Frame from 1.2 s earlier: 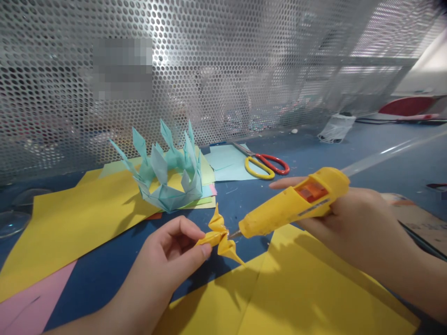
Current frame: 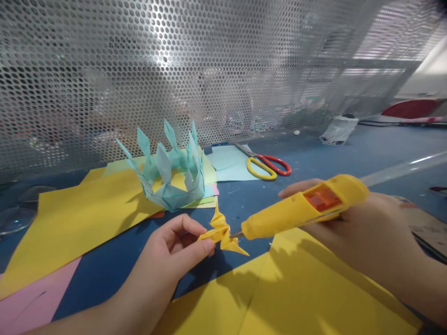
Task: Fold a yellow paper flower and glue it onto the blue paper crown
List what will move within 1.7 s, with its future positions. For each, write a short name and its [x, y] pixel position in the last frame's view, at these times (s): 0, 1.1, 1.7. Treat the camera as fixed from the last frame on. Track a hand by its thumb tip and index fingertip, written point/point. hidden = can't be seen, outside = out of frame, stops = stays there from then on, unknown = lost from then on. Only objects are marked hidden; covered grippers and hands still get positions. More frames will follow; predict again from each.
yellow paper flower: [223, 234] [224, 229] [241, 251]
yellow hot glue gun: [311, 205] [290, 168] [360, 180]
left hand: [215, 238]/[198, 240] [227, 236]/[199, 240] [225, 251]/[225, 271]
right hand: [310, 205]/[292, 211] [287, 176]/[290, 165] [309, 321]/[246, 283]

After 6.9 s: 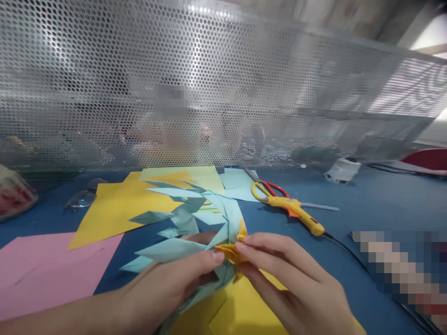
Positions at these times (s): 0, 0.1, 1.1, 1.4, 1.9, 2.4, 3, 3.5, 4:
yellow paper flower: [233, 250] [233, 251] [237, 280] [232, 269] [230, 264] [232, 269] [234, 265] [233, 264] [237, 258]
blue paper crown: [199, 233] [199, 233] [205, 241] [205, 237] [206, 234] [211, 234] [211, 234] [210, 234] [209, 230]
left hand: [232, 248]/[237, 250] [232, 248]/[236, 250] [251, 296]/[255, 295] [229, 273]/[229, 250] [209, 272]/[206, 248] [238, 271]/[238, 266] [238, 273]/[236, 262] [237, 273]/[227, 256] [222, 256]/[200, 247]
right hand: [251, 261]/[235, 248] [250, 262]/[234, 250] [241, 296]/[264, 262] [225, 278]/[222, 256] [226, 278]/[221, 278] [228, 282]/[219, 279] [225, 283]/[229, 277] [229, 277]/[227, 274] [225, 277]/[225, 269]

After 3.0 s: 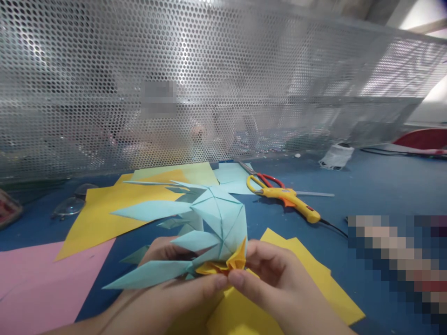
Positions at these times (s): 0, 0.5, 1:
left hand: [232, 271]/[231, 259] [232, 271]/[222, 253] [216, 255]/[194, 247]
right hand: [219, 283]/[224, 276] [223, 277]/[222, 273] [218, 277]/[218, 268]

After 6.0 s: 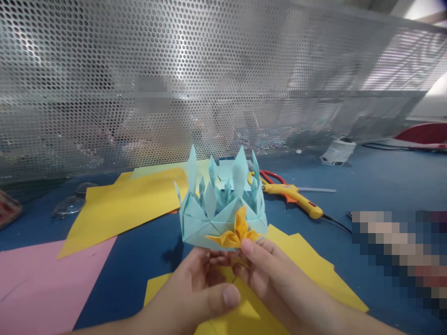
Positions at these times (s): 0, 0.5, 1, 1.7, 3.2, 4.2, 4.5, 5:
yellow paper flower: [237, 234] [209, 233] [214, 246] [225, 279] [220, 278] [191, 202] [186, 196] [187, 207]
blue paper crown: [223, 208] [216, 206] [208, 189] [225, 216] [226, 217] [202, 185] [198, 180] [189, 185]
left hand: [239, 291]/[241, 247] [223, 235]/[208, 196] [228, 246]/[211, 237] [241, 278]/[241, 272] [238, 286]/[250, 274] [195, 199]/[195, 200] [184, 188]/[186, 186] [191, 203]/[194, 204]
right hand: [239, 237]/[233, 244] [209, 273]/[220, 302] [211, 277]/[224, 297] [227, 291]/[230, 288] [226, 286]/[270, 311] [238, 262]/[218, 262] [235, 274]/[215, 286] [236, 272]/[215, 281]

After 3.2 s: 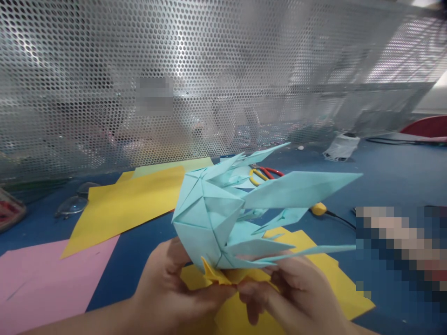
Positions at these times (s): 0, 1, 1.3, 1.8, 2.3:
yellow paper flower: [222, 275] [193, 200] [187, 194] [188, 205] [188, 205]
blue paper crown: [227, 214] [203, 183] [199, 178] [190, 183] [191, 183]
left hand: [240, 283]/[252, 271] [196, 197]/[196, 198] [184, 186]/[186, 184] [192, 201]/[196, 202] [188, 217]/[196, 211]
right hand: [228, 283]/[273, 308] [240, 259]/[220, 259] [238, 271]/[217, 283] [239, 269]/[217, 278] [239, 267]/[217, 276]

